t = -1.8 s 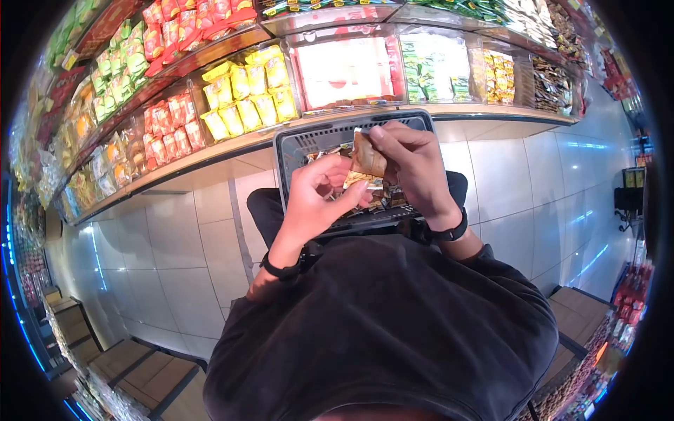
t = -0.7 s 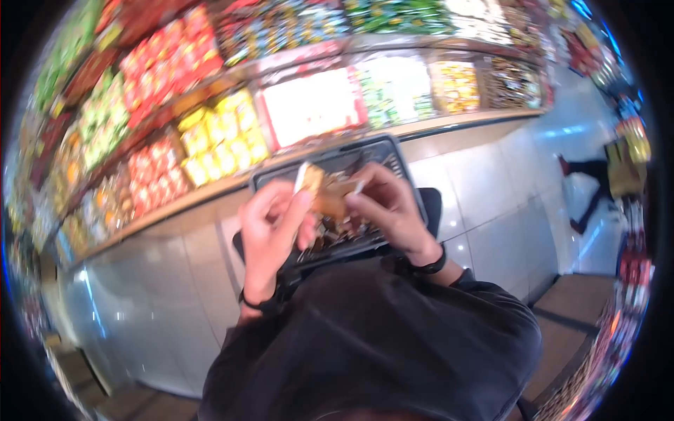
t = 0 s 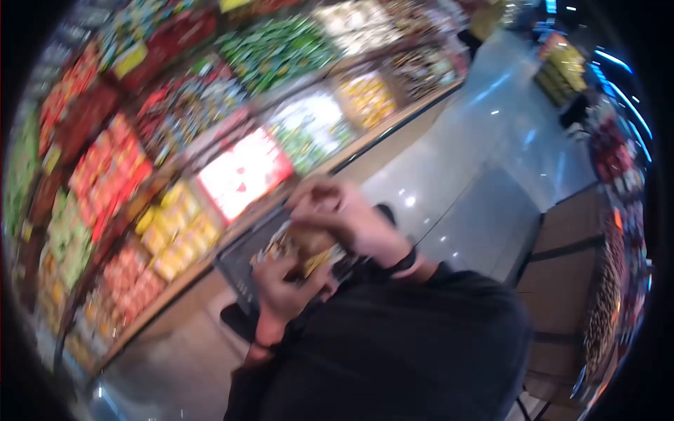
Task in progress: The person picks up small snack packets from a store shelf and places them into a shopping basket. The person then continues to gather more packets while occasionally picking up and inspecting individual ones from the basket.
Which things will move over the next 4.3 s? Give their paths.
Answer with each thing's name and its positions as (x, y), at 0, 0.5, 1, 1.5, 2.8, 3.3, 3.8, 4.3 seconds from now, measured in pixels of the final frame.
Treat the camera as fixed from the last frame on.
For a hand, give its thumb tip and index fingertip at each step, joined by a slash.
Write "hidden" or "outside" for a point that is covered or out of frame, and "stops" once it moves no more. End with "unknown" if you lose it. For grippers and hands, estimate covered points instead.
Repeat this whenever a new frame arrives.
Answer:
brown snack packet: (313, 246) (302, 254) (294, 260) (272, 261) hidden hidden hidden hidden
left hand: (329, 264)/(325, 269) (321, 273)/(321, 272) (312, 277)/(310, 280) (259, 260)/(257, 249) (236, 280)/(238, 275) (244, 282)/(245, 277) (287, 276)/(276, 263) (291, 276)/(280, 264)
right hand: (298, 218)/(294, 208) (284, 227)/(283, 217) (276, 230)/(276, 224) (303, 259)/(303, 254) (232, 218)/(231, 217) (227, 213)/(224, 213) (294, 265)/(290, 257) (297, 258)/(300, 252)

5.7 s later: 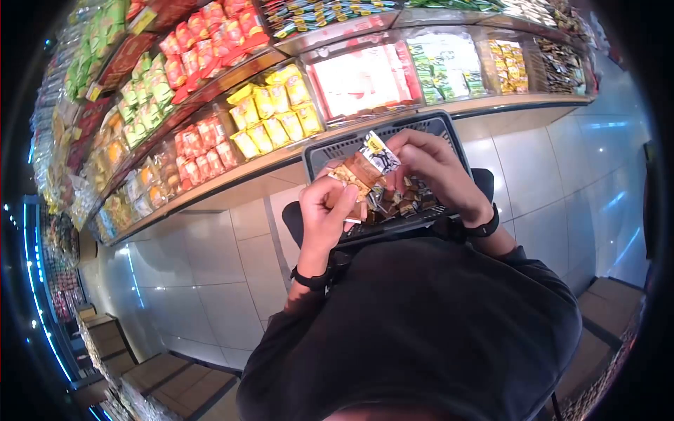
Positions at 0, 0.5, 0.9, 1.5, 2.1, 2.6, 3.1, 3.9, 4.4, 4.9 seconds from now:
brown snack packet: (363, 166) (376, 178) (368, 175) (379, 176) (378, 184) (378, 187) (372, 175) (352, 134) (346, 109) hidden
brown snack packet: (353, 212) (365, 224) (346, 223) (354, 214) (354, 223) (351, 225) (335, 210) (319, 193) (321, 198) (324, 198)
left hand: (352, 187)/(352, 195) (373, 197)/(376, 197) (340, 185)/(367, 192) (378, 202)/(378, 197) (378, 210)/(380, 205) (376, 213)/(378, 205) (352, 190)/(349, 187) (338, 182)/(337, 180) (333, 189)/(332, 187) (334, 190)/(338, 185)
right hand: (398, 154)/(388, 148) (395, 166)/(403, 171) (399, 177)/(382, 137) (378, 150)/(395, 164) (376, 156)/(391, 169) (379, 160)/(381, 169) (404, 172)/(401, 170) (351, 141)/(353, 135) (350, 112)/(351, 109) (359, 112)/(357, 112)

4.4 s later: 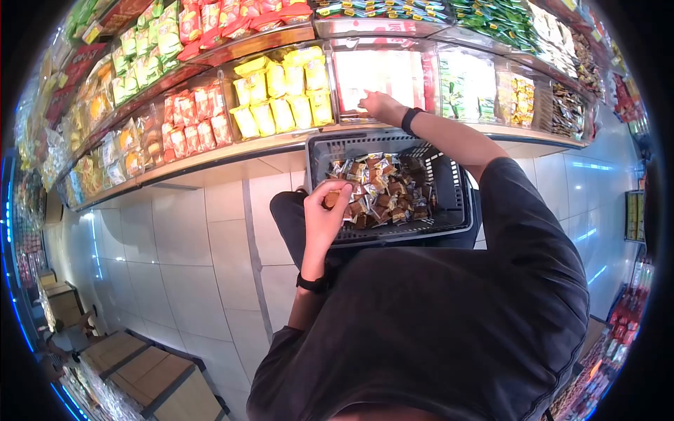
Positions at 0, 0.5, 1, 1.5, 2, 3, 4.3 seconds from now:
brown snack packet: (334, 198) (339, 199) (376, 201) (399, 186) (397, 201) (404, 104) hidden
left hand: (349, 190)/(347, 188) (352, 192)/(357, 187) (386, 208)/(377, 157) (389, 186)/(378, 156) (396, 177)/(401, 152) (380, 195)/(372, 166) (365, 197)/(358, 184)
right hand: (365, 109)/(366, 108) (374, 112)/(371, 111) (388, 193)/(386, 191) (419, 195)/(417, 200) (427, 221)/(435, 205) (403, 105)/(409, 103) (399, 150)/(395, 147)

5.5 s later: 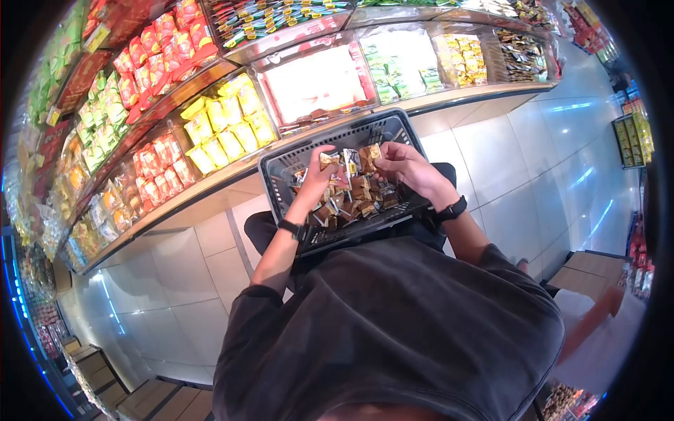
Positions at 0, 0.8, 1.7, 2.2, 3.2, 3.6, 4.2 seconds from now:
brown snack packet: (370, 158) (337, 194) (337, 176) (330, 98) hidden hidden hidden
brown snack packet: (330, 163) (299, 180) (298, 192) (283, 199) (295, 205) (315, 200) (312, 185)
left hand: (337, 165)/(337, 155) (335, 175)/(331, 171) (318, 187)/(316, 184) (293, 187)/(305, 186) (273, 187)/(304, 179) (297, 185)/(310, 169) (298, 174)/(302, 177)
right hand: (376, 161)/(381, 163) (346, 196)/(357, 202) (347, 167)/(347, 158) (335, 99)/(329, 97) (322, 101)/(324, 101) (321, 194)/(326, 191) (328, 191)/(328, 193)

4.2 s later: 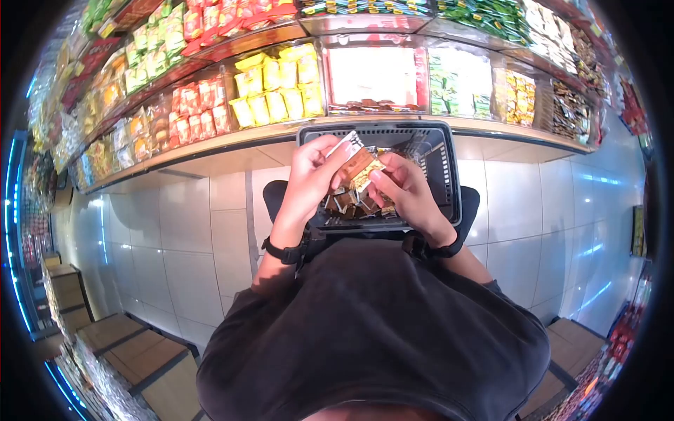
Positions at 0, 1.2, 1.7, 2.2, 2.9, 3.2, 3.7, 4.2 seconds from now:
brown snack packet: (358, 162) (383, 169) (380, 168) (375, 145) (401, 100) (395, 103) hidden hidden
left hand: (348, 147)/(350, 151) (370, 160)/(394, 162) (375, 163)/(391, 163) (356, 152)/(378, 156) (336, 155)/(351, 156) (341, 157)/(354, 158) (341, 165)/(346, 163) (375, 173)/(362, 167)
right hand: (372, 172)/(370, 174) (390, 151)/(392, 142) (389, 157)/(392, 143) (387, 147)/(389, 138) (408, 101)/(405, 101) (404, 104)/(402, 104) (397, 106)/(396, 102) (386, 188)/(385, 174)

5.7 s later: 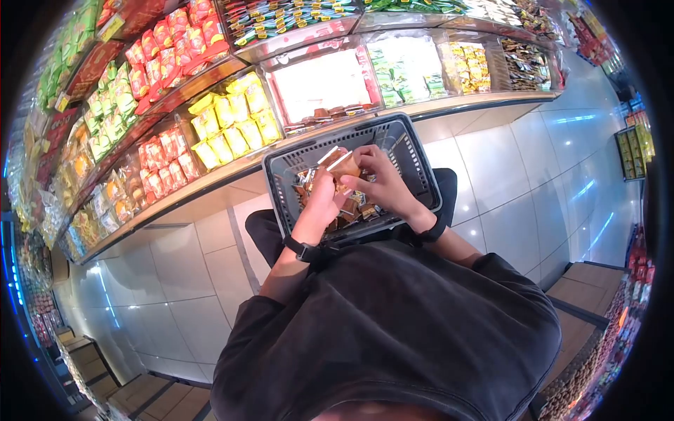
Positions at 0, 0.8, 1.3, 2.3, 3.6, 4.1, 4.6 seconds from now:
brown snack packet: (345, 168) (341, 164) (345, 173) (338, 189) (331, 191) (329, 197) (358, 93)
brown snack packet: (331, 161) (302, 174) (306, 185) (301, 208) (294, 214) (307, 201) (301, 193)
left hand: (339, 159)/(345, 154) (329, 167)/(322, 166) (333, 180)/(326, 175) (314, 201)/(321, 198) (307, 205)/(310, 200) (315, 196)/(319, 191) (304, 179)/(315, 188)
right hand: (347, 177)/(352, 164) (355, 176)/(349, 161) (348, 166)/(346, 177) (333, 178)/(328, 186) (341, 176)/(340, 178) (339, 200)/(331, 186) (365, 96)/(359, 95)

